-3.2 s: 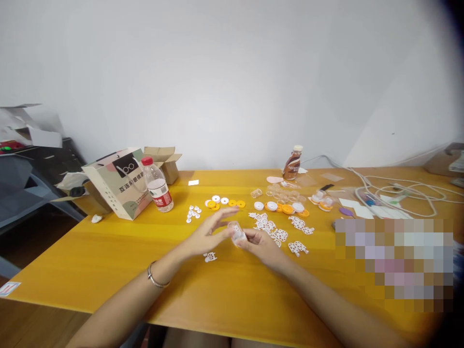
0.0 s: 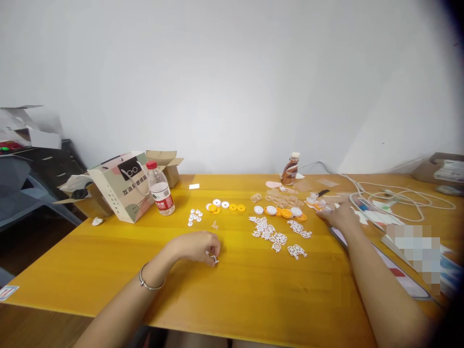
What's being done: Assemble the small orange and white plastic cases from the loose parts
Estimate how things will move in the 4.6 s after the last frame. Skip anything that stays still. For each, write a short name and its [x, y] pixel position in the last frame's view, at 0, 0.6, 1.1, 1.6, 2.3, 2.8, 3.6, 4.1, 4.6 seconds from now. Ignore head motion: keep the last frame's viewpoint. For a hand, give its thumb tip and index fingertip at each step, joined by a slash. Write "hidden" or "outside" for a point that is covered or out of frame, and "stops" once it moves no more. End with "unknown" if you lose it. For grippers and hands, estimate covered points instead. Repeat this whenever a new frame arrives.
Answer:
small white hub with peg: hidden hidden hidden [194, 212] [241, 260] stops
orange disc base: [212, 208] [212, 208] [212, 208] [212, 208] [212, 208] [211, 207] [243, 262] stops
left hand: [213, 263]/[216, 259] [233, 241]/[233, 243] [213, 213]/[217, 210] [198, 210]/[199, 211] [243, 262]/[241, 262] [214, 210]/[213, 207] [242, 264]/[243, 249] [214, 225]/[213, 229] [231, 243]/[232, 243]
right hand: [317, 207]/[342, 201] [270, 207]/[269, 203] [272, 212]/[268, 210] [273, 212]/[271, 211] [274, 212]/[272, 213] [278, 209]/[273, 206] [275, 210]/[271, 208] [274, 210]/[271, 206] [250, 276]/[242, 253]

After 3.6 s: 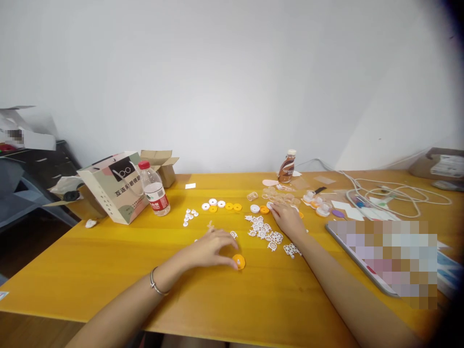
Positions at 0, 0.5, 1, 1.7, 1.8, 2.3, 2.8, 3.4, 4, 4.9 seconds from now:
orange disc base: [239, 262] [239, 262] [239, 261] [241, 261] [241, 261] [240, 261] [240, 259] [235, 241] [235, 242] [237, 236]
small white round insert: hidden hidden hidden hidden hidden hidden hidden hidden [212, 248] [231, 235]
left hand: [236, 265]/[238, 250] [210, 225]/[209, 229] [226, 243]/[227, 243] [238, 261]/[238, 261] [239, 262]/[239, 262] [239, 258]/[240, 259] [238, 258]/[236, 257] [210, 250]/[209, 244] [211, 248]/[211, 247] [233, 246]/[235, 245]
right hand: [272, 208]/[268, 206] [271, 208]/[268, 205] [245, 277]/[238, 254] [241, 271]/[240, 257] [241, 272]/[240, 257] [241, 270]/[239, 257] [238, 267]/[238, 255] [235, 250]/[233, 237] [236, 250]/[233, 237] [237, 245]/[232, 232]

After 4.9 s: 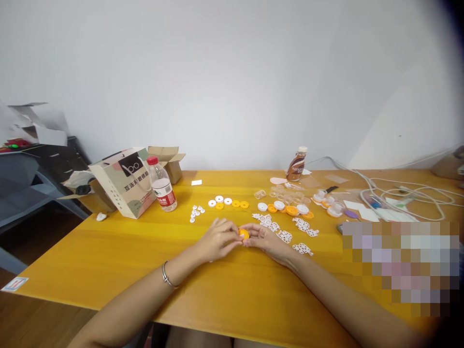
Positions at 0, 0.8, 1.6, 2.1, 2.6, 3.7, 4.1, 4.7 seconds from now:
orange disc base: [244, 234] [243, 233] [239, 242] [237, 247] [239, 244] [244, 231] [245, 230] [247, 229]
small white round insert: [239, 233] [243, 236] [241, 246] [238, 249] hidden [243, 235] [245, 234] hidden
small white round insert: hidden hidden [235, 233] [238, 239] [239, 238] [244, 229] [245, 227] hidden
round white case lid: [262, 207] [262, 207] [262, 207] [262, 207] [262, 207] [263, 206] [249, 204] [241, 225]
left hand: [241, 244]/[243, 242] [219, 243]/[220, 245] [235, 234]/[238, 229] [240, 241]/[241, 243] [240, 240]/[238, 241] [263, 210]/[265, 208] [248, 205]/[248, 207] [240, 229]/[245, 218]

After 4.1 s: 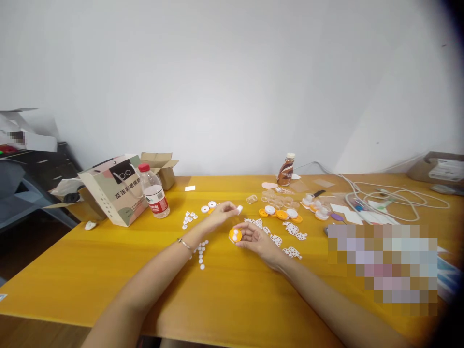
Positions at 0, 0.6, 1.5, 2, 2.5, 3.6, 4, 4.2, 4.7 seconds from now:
round white case lid: [239, 209] [231, 230] [231, 241] [229, 242] [232, 256] stops
white perforated plastic plate: hidden hidden hidden hidden [232, 237] [204, 211] [216, 224] [219, 227] [223, 235]
left hand: [239, 211]/[239, 212] [230, 234]/[235, 223] [228, 245]/[238, 235] [231, 251]/[237, 238] [233, 267]/[241, 249] [207, 212]/[209, 209] [217, 226]/[220, 221] [220, 229]/[223, 226] [225, 238]/[228, 235]
right hand: [238, 243]/[236, 228] [236, 241]/[238, 230] [233, 249]/[233, 238] [232, 250]/[235, 237] [257, 216]/[257, 217] [270, 210]/[266, 208] [287, 206]/[284, 202] [280, 208]/[276, 206] [281, 207]/[278, 209]

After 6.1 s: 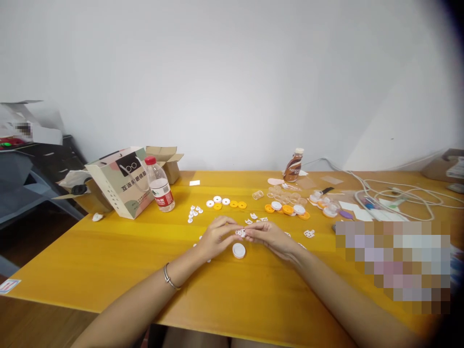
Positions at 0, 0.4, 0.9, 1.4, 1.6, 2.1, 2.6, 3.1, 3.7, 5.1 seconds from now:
white perforated plastic plate: [240, 233] [241, 232] [241, 233] [241, 230] [241, 231] [254, 216] [256, 215] [250, 222] [243, 229] [241, 229]
left hand: [239, 238]/[244, 227] [239, 237]/[242, 226] [239, 237]/[243, 228] [238, 236]/[241, 225] [238, 235]/[242, 226] [243, 233]/[245, 221] [257, 235]/[254, 235] [235, 227]/[237, 223] [238, 230]/[240, 226] [242, 229]/[242, 225]
right hand: [247, 232]/[243, 232] [247, 231]/[243, 229] [246, 234]/[242, 232] [247, 230]/[244, 228] [247, 231]/[243, 229] [258, 216]/[257, 214] [261, 215]/[262, 212] [250, 224]/[251, 218] [244, 233]/[243, 226] [246, 229]/[245, 228]

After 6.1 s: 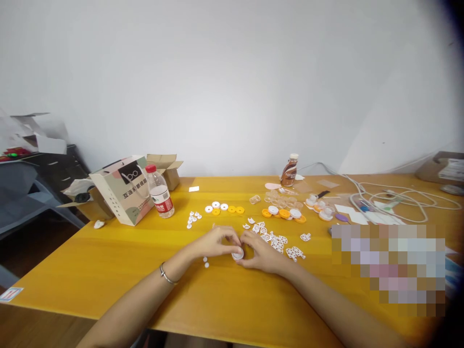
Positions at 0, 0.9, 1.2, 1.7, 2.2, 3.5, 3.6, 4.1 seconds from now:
round white case lid: [237, 254] [242, 234] [241, 234] [237, 237] [236, 240] [240, 235] [258, 214] [318, 215]
clear plastic cover: [254, 199] [231, 207] [235, 228] [235, 233] [234, 235] [237, 231] [255, 213] hidden
left hand: [241, 247]/[240, 246] [228, 204]/[230, 199] [234, 226]/[235, 222] [233, 229]/[235, 234] [234, 233]/[230, 237] [234, 238]/[240, 224] [230, 233]/[234, 215] [199, 204]/[204, 200]
right hand: [241, 259]/[240, 250] [240, 239]/[239, 229] [240, 239]/[235, 229] [238, 241]/[232, 230] [235, 244]/[228, 234] [239, 241]/[236, 233] [254, 218]/[255, 213] [315, 216]/[320, 214]

